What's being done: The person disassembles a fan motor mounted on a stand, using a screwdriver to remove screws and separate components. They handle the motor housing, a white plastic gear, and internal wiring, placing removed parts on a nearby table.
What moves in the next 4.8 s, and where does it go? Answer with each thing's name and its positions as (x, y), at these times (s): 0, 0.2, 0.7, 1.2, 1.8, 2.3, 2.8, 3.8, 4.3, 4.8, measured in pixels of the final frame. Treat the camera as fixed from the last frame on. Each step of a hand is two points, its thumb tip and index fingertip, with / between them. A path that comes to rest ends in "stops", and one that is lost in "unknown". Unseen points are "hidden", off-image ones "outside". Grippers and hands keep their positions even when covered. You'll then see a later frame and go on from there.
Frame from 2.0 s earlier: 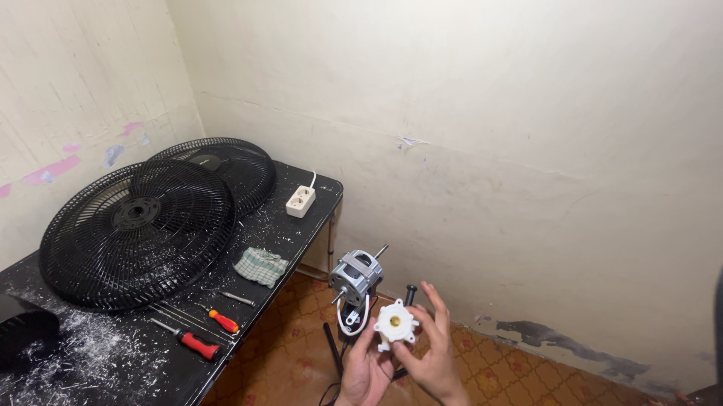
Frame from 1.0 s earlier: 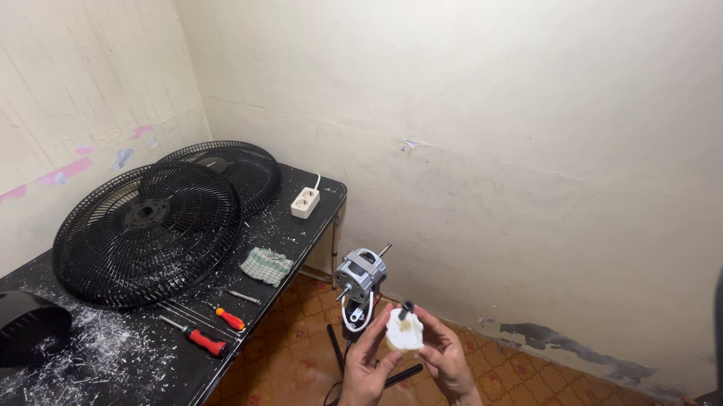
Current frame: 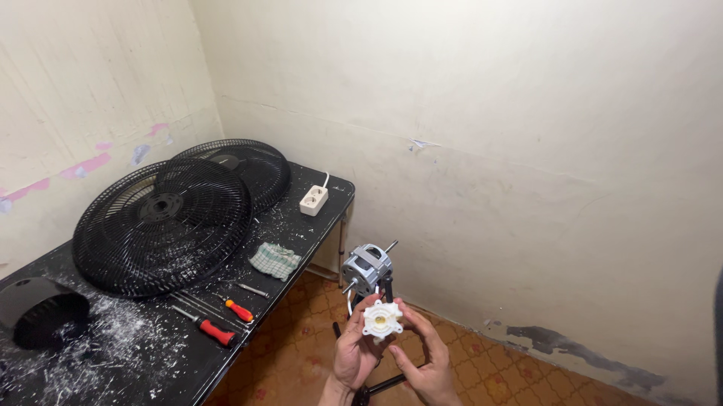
white plastic gearbox: (382, 320) (380, 318) (302, 333) (159, 363) (68, 378) (50, 379) stops
left hand: (360, 315)/(375, 298) (360, 316)/(370, 304) (306, 364)/(296, 320) (192, 385)/(152, 350) (93, 405)/(55, 378) (77, 399)/(38, 382) (76, 399)/(40, 378) (75, 387)/(18, 364) (136, 318)/(133, 317) (340, 334)/(327, 284)
right hand: (391, 350)/(405, 310) (392, 338)/(402, 303) (326, 335)/(316, 310) (191, 362)/(174, 338) (135, 378)/(123, 353) (149, 384)/(137, 366) (149, 384)/(140, 370) (162, 366)/(152, 358) (253, 346)/(249, 339) (397, 307)/(398, 301)

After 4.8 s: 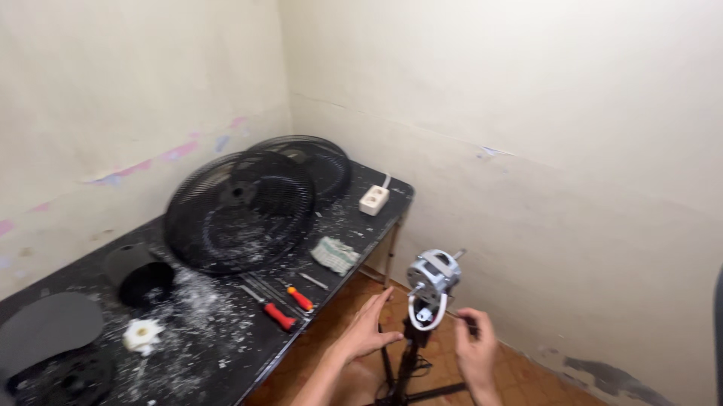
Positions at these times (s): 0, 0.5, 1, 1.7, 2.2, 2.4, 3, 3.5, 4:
silver fan motor with black stand: (434, 274) (437, 270) (448, 274) (449, 274) (443, 271) (441, 265) (437, 266) (446, 271) (449, 280)
left hand: (401, 338)/(390, 286) (432, 332)/(427, 299) (446, 335)/(431, 303) (439, 345)/(443, 316) (418, 333)/(409, 299) (409, 305)/(398, 288) (409, 311)/(397, 296) (420, 328)/(408, 311) (472, 375)/(463, 332)
right hand: (460, 319)/(461, 313) (431, 333)/(444, 306) (446, 337)/(451, 307) (453, 365)/(440, 337) (432, 335)/(457, 309) (423, 321)/(453, 296) (478, 296)/(479, 286) (495, 291)/(495, 284) (439, 287)/(445, 251)

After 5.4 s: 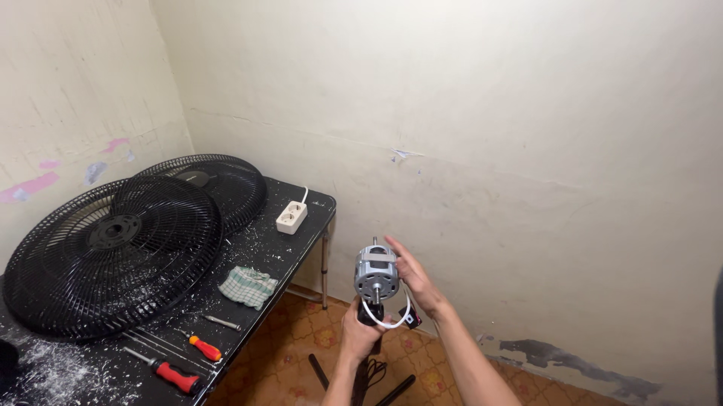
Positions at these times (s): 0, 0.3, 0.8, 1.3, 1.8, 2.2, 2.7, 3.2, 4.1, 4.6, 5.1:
silver fan motor with black stand: (376, 272) (374, 270) (380, 265) (385, 252) (387, 254) (394, 266) (404, 298) (401, 311) (387, 314) stops
left hand: (390, 318)/(372, 295) (389, 314)/(371, 291) (395, 311)/(376, 289) (394, 301)/(379, 289) (396, 314)/(380, 297) (401, 328)/(385, 311) (408, 356)/(390, 326) (410, 353)/(382, 310) (399, 354)/(383, 325) (276, 367)/(273, 355) (197, 352)/(214, 340)
right hand: (399, 261)/(390, 241) (414, 322)/(414, 307) (358, 356)/(385, 309) (363, 351)/(377, 311) (360, 361)/(377, 324) (362, 377)/(378, 335) (366, 397)/(372, 359) (451, 324)/(451, 297) (403, 339)/(413, 288) (395, 333)/(402, 286) (397, 333)/(403, 290)

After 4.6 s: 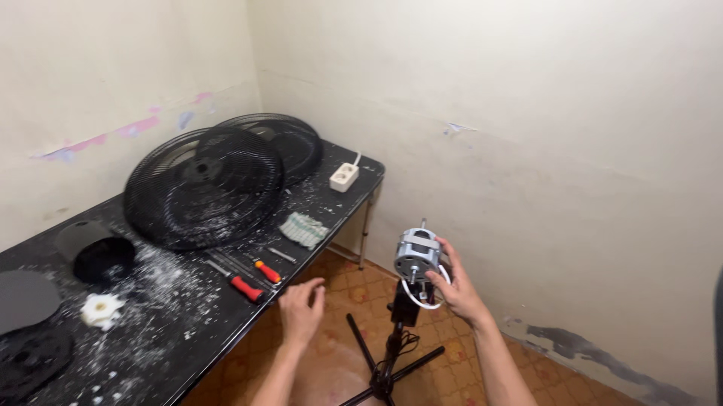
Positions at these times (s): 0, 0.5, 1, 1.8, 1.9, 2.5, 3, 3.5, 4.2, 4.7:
small red and orange screwdriver: (267, 271) (267, 271) (257, 252) (313, 259) (330, 268) (378, 284) (378, 304) (424, 256) (430, 248) (413, 237)
left hand: (322, 289)/(321, 280) (258, 270)/(272, 264) (252, 257)/(255, 246) (317, 261)/(312, 258) (332, 270)/(326, 269) (379, 284)/(383, 272) (382, 306)/(384, 294) (430, 257)/(422, 252) (443, 265)/(425, 242) (427, 257)/(420, 230)
right hand: (427, 274)/(438, 238) (429, 275)/(439, 241) (430, 277)/(441, 243) (431, 281)/(443, 243) (430, 283)/(441, 245) (424, 292)/(444, 247) (414, 295)/(454, 252) (414, 300)/(421, 282) (407, 315)/(399, 290) (438, 301)/(425, 281)

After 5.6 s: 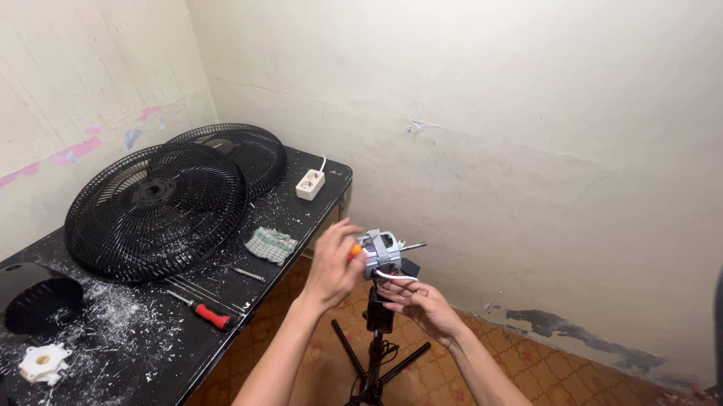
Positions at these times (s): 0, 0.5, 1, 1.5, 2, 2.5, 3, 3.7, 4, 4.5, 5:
small red and orange screwdriver: (356, 249) (355, 296) (360, 291) (363, 292) (360, 287) (359, 281) (361, 282) (363, 290) (357, 289) stops
left hand: (365, 255)/(359, 240) (352, 302)/(356, 290) (361, 296)/(362, 285) (362, 296)/(364, 285) (360, 293)/(355, 283) (360, 286)/(359, 277) (367, 287)/(348, 288) (368, 294)/(357, 290) (366, 293)/(349, 282) (357, 293)/(348, 281) (359, 295)/(351, 285)
right hand: (404, 297)/(388, 278) (408, 294)/(390, 275) (409, 297)/(391, 276) (409, 296)/(391, 276) (408, 294)/(394, 275) (405, 297)/(394, 277) (406, 300)/(394, 275) (404, 296)/(400, 274) (392, 305)/(392, 276) stops

